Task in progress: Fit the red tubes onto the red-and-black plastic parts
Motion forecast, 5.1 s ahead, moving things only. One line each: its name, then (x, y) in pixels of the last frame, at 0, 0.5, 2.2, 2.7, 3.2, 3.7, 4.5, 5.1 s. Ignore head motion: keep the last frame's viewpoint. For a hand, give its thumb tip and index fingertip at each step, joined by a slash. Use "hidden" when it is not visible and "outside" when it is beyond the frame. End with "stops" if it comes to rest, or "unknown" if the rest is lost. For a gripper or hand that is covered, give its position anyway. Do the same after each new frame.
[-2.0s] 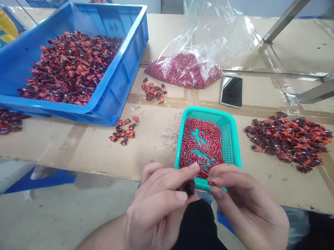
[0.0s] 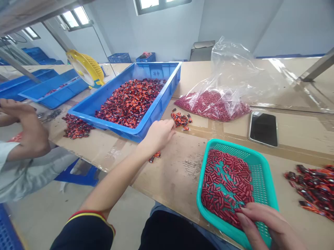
red-and-black plastic part: hidden hidden hidden hidden (158, 160) (176, 176) (218, 219) (242, 249)
left hand: (174, 132)/(173, 130) (157, 153)/(162, 156) unknown

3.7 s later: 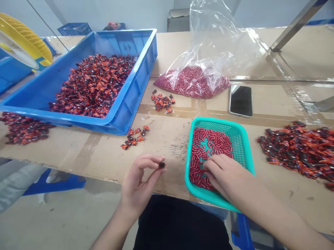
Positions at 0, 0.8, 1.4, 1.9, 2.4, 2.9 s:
red-and-black plastic part: (161, 165) (206, 199) (232, 228) (224, 216) (231, 206) hidden
left hand: (159, 166)/(155, 168) (194, 195)/(192, 223) (210, 217)/(220, 243) (212, 204)/(205, 234) (220, 207)/(218, 212) (146, 127)/(146, 128)
right hand: (208, 169)/(208, 175) (219, 197)/(220, 214) (227, 229)/(208, 218) (229, 222)/(209, 223) (232, 197)/(215, 187) (270, 146)/(276, 138)

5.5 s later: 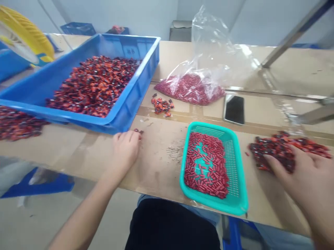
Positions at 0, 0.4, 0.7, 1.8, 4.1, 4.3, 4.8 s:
red-and-black plastic part: hidden (150, 144) (160, 151) (196, 196) hidden hidden hidden
red-and-black plastic part: hidden hidden hidden hidden (147, 137) (169, 165) (191, 182)
left hand: (138, 139)/(141, 141) (148, 144)/(147, 143) (159, 149)/(160, 152) (190, 191)/(200, 190) (150, 138)/(152, 136) (178, 173)/(170, 161) (198, 192)/(188, 181)
right hand: (265, 152)/(281, 146) (212, 170)/(211, 172) (212, 170)/(214, 178) (204, 207)/(210, 215) (234, 168)/(226, 158) (203, 171)/(201, 170) (205, 172)/(207, 175)

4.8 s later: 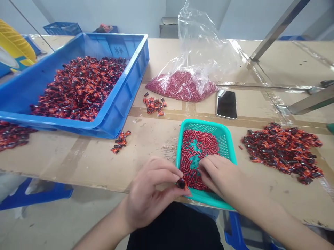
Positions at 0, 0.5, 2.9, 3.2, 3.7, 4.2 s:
red-and-black plastic part: (181, 183) (188, 187) hidden hidden hidden hidden
red-and-black plastic part: hidden hidden (114, 155) (148, 167) (187, 190) (196, 198)
left hand: (189, 192)/(177, 182) (195, 200)/(185, 187) (119, 157)/(117, 151) (150, 170)/(149, 165) (186, 194)/(181, 182) (189, 193)/(184, 213)
right hand: (200, 169)/(202, 172) (200, 171)/(204, 177) (209, 171)/(201, 161) (186, 169)/(185, 173) (207, 193)/(208, 192) (207, 202)/(206, 206)

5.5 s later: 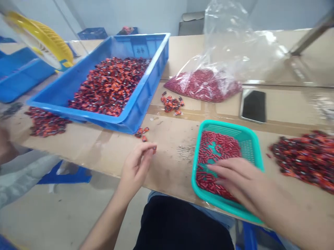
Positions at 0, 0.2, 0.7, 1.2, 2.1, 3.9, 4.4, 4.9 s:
red-and-black plastic part: (153, 149) (177, 159) (205, 180) (221, 196) (229, 199) (239, 217) (235, 212) (232, 207)
small red tube: hidden hidden (217, 189) (223, 195) (237, 206) hidden hidden hidden
left hand: (151, 151)/(155, 145) (174, 161)/(176, 158) (200, 184)/(204, 179) (202, 193)/(212, 206) (228, 205)/(216, 209) unknown

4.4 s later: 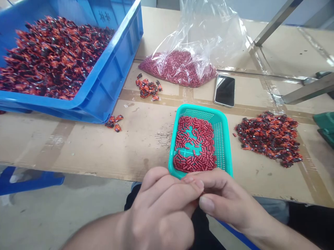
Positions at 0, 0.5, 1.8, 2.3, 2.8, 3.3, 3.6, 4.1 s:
red-and-black plastic part: (198, 193) (194, 189) (189, 186) (194, 181) (148, 117) (130, 96) stops
red-and-black plastic part: hidden hidden (184, 155) (184, 155) (184, 155) (184, 155) (189, 161) (203, 175)
small red tube: hidden hidden (213, 173) (216, 169) (214, 166) (212, 163) (214, 166) hidden
left hand: (187, 196)/(195, 223) (190, 186)/(178, 218) (206, 195)/(173, 201) (213, 201)/(174, 197) (150, 121)/(149, 118) (181, 131)/(182, 130) (185, 149)/(189, 155) (208, 184)/(217, 167)
right hand: (199, 208)/(183, 212) (200, 189)/(201, 188) (220, 176)/(221, 174) (220, 173)/(222, 170) (216, 171)/(215, 169) (214, 166)/(212, 166) (218, 170)/(217, 169) (218, 177)/(214, 179)

